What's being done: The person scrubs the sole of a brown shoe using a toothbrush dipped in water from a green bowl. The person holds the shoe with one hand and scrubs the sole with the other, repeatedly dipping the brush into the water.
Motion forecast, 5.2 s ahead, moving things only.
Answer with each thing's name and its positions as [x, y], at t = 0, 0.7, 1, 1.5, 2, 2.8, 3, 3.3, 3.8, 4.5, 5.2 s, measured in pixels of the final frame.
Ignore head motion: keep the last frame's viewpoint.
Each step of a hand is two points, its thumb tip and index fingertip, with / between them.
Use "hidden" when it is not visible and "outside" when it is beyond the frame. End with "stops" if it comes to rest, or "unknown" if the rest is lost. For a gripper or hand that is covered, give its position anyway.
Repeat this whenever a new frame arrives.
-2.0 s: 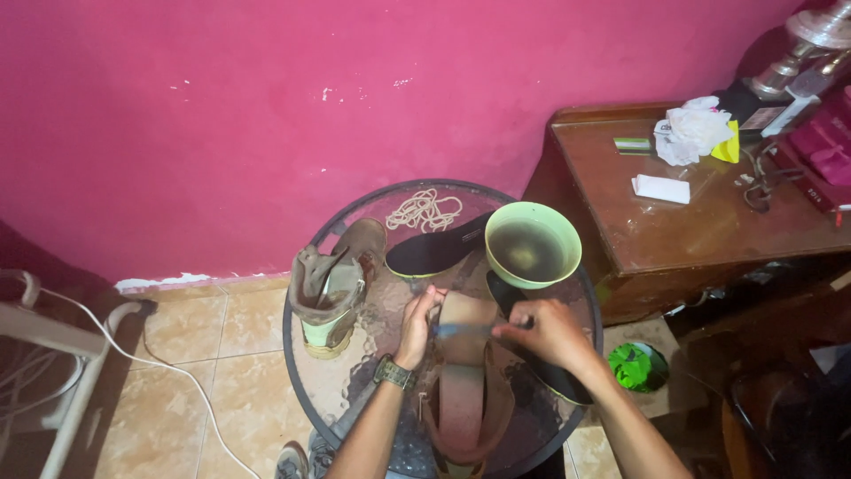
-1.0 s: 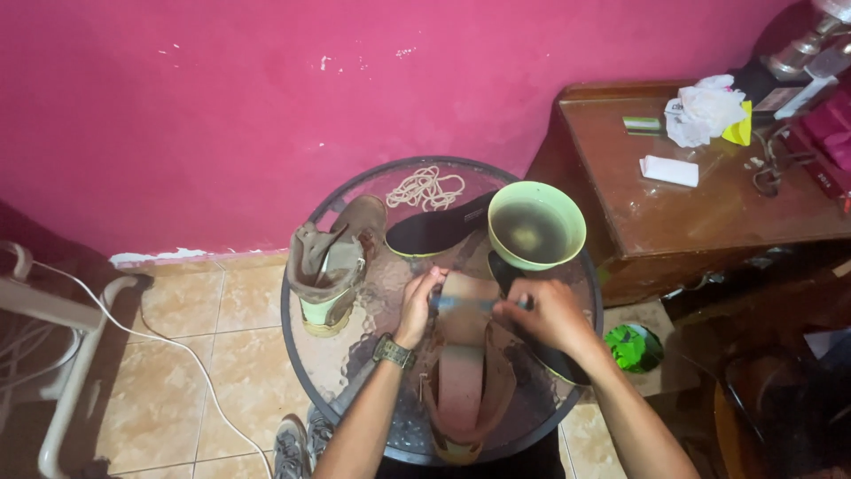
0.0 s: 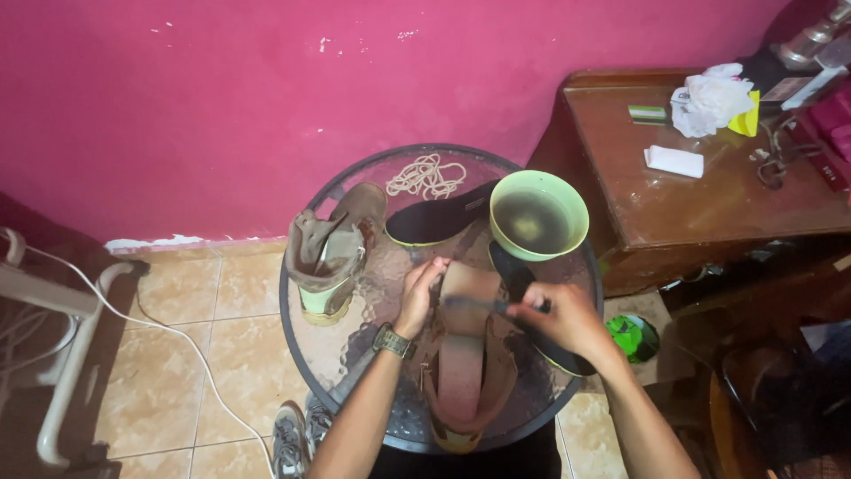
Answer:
blue toothbrush: [496, 306] [511, 324] [520, 316] [511, 330] [507, 321] [505, 314] [502, 323] [509, 315] [515, 313] [518, 318] [488, 309]
left hand: [443, 258]/[455, 261] [451, 267]/[451, 275] [451, 267]/[452, 274] [449, 266]/[451, 273] [450, 266]/[452, 273] [444, 262]/[450, 269] [446, 264]/[445, 278] [443, 261]/[448, 269] stops
right hand: [513, 312]/[527, 308] [528, 328]/[537, 324] [534, 324]/[545, 323] [526, 337]/[535, 340] [519, 329]/[528, 331] [520, 323]/[529, 329] [517, 327]/[534, 338] [518, 327]/[529, 334] [527, 323]/[537, 330] [531, 325]/[541, 331] [505, 310]/[522, 309]

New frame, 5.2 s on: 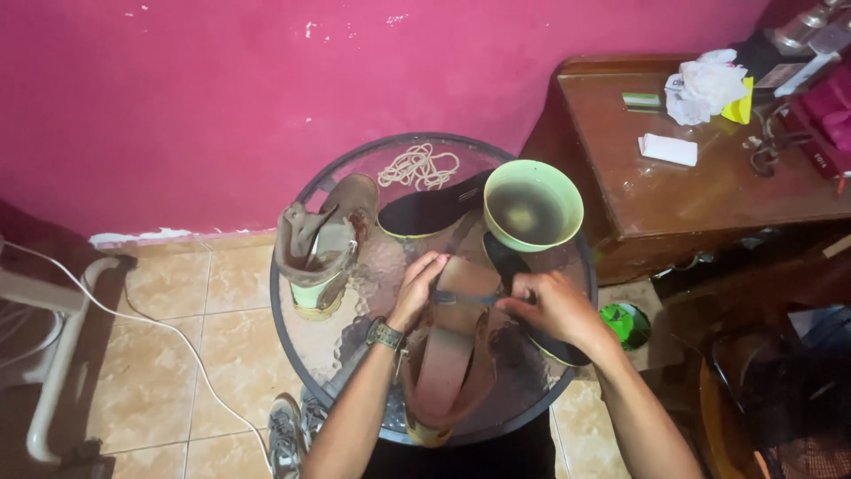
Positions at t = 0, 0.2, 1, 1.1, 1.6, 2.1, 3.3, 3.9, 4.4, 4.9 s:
blue toothbrush: [484, 301] [483, 296] [504, 270] [493, 289] [503, 277] [513, 285] [520, 318] [520, 328] [521, 322] [510, 351]
left hand: [444, 253]/[447, 262] [432, 249]/[446, 263] [464, 280]/[451, 273] [468, 289]/[453, 272] [467, 290]/[455, 272] [469, 289]/[456, 274] [465, 285]/[459, 272] [470, 278]/[460, 269] [466, 282]/[457, 270] [468, 286]/[458, 269]
right hand: [501, 302]/[518, 301] [498, 295]/[516, 294] [515, 287]/[533, 289] [512, 296]/[529, 296] [516, 286]/[534, 289] [531, 296]/[538, 311] [533, 329]/[538, 336] [541, 331]/[545, 331] [541, 320]/[543, 315] [518, 333]/[525, 323]

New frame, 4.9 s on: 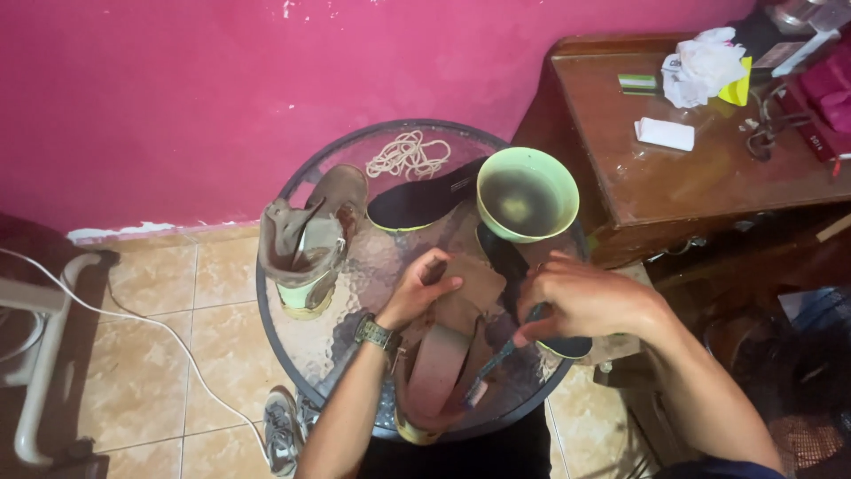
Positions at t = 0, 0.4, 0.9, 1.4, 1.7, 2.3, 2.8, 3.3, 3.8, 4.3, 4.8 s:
blue toothbrush: [504, 353] [502, 318] [473, 285] [460, 307] [465, 302] [455, 325] [459, 307] [448, 324] [455, 319] [461, 309] [467, 300]
right hand: [512, 334]/[520, 324] [511, 322]/[519, 305] [484, 288]/[492, 274] [484, 298]/[489, 279] [486, 300]/[486, 282] [473, 324]/[488, 306] [471, 310]/[476, 300] [463, 310]/[480, 303] [465, 316]/[479, 307] [468, 310]/[485, 301] [476, 301]/[493, 294]

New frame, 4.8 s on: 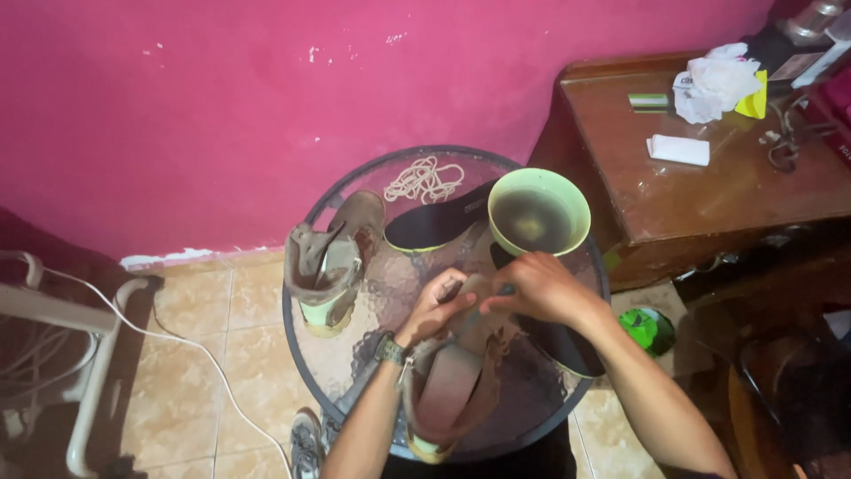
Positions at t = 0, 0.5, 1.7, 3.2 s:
blue toothbrush: [475, 315] [472, 316] [455, 324] [502, 325]
right hand: [483, 316]/[500, 309] [480, 308]/[494, 303] [463, 319]/[481, 310] [508, 326]/[528, 328]

